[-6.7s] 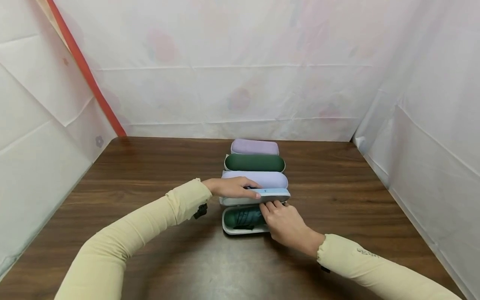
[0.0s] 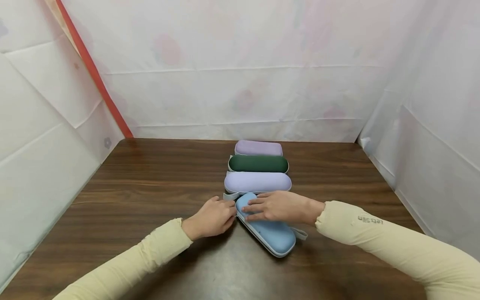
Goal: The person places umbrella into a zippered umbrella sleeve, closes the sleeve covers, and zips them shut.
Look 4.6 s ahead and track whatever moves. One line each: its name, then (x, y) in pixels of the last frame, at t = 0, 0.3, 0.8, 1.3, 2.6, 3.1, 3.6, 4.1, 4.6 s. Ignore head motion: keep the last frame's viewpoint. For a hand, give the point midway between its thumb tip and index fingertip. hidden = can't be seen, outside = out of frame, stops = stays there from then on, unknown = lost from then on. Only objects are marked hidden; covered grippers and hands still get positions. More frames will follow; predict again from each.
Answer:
light blue zippered umbrella case: (265, 225) (265, 227) (262, 230) (254, 230) (258, 221) (259, 219) (260, 218) (262, 220) (260, 212)
left hand: (226, 219) (226, 218) (228, 218) (228, 222) (214, 223) (214, 227) (224, 239) (220, 228) (229, 215)
right hand: (250, 217) (250, 217) (249, 219) (252, 224) (259, 219) (257, 219) (256, 219) (271, 220) (275, 213)

